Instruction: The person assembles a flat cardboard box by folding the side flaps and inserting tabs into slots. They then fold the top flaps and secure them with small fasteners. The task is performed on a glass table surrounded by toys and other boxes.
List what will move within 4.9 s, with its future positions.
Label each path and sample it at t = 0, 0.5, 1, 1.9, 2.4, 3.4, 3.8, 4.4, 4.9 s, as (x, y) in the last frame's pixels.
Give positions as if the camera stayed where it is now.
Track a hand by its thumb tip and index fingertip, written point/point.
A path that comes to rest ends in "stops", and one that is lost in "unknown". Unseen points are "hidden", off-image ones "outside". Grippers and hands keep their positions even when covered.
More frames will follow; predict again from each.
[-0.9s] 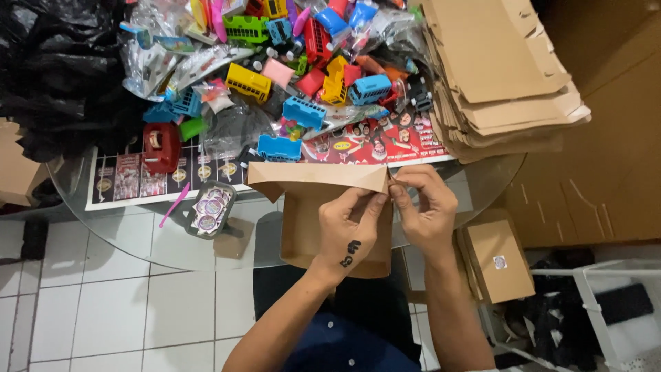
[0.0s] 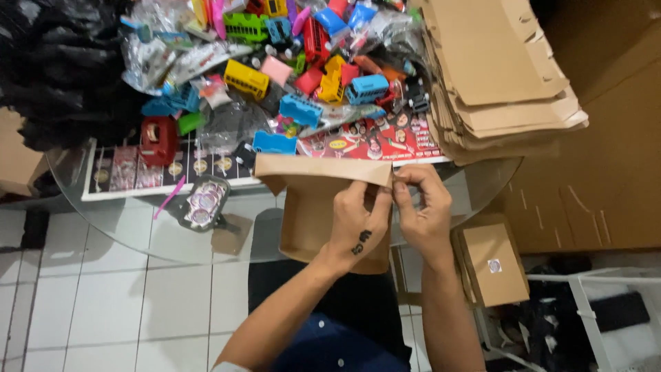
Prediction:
brown cardboard box: (325, 208) (326, 201) (332, 196) (343, 202) (352, 213) (340, 195) (332, 163) (339, 163) (334, 175)
left hand: (386, 180)/(386, 194) (377, 183)/(386, 185) (383, 181)/(389, 186) (304, 180)/(269, 149) (307, 197)/(328, 182) (278, 164)/(284, 133) (291, 136)/(261, 91) (297, 194)/(279, 162) (286, 197)/(274, 170)
right hand: (401, 176)/(396, 179) (391, 181)/(392, 178) (392, 179)/(395, 171) (409, 167)/(411, 168) (419, 154)/(423, 162) (426, 156)/(415, 148) (402, 137)/(408, 110) (376, 170)/(380, 166) (379, 179)/(380, 168)

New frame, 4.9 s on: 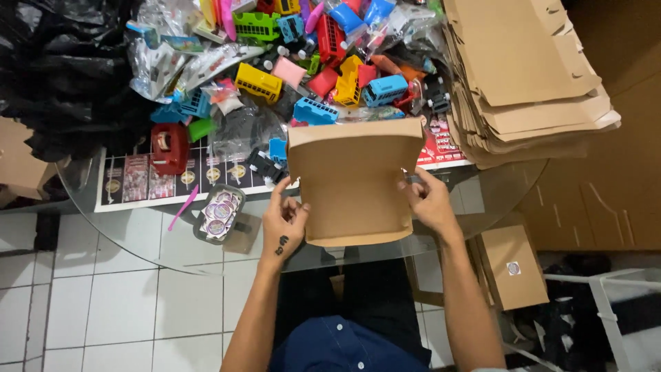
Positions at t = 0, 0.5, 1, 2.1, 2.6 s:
small orange packet: hidden hidden hidden (416, 20) (410, 178)
left hand: (304, 206)/(290, 178) (290, 199)/(284, 178) (288, 199)/(287, 185) (285, 196)/(288, 185) (277, 210)/(278, 204)
right hand: (399, 185)/(400, 173) (420, 177)/(411, 174) (458, 152)/(458, 152) (418, 21)/(415, 23) (395, 203)/(399, 188)

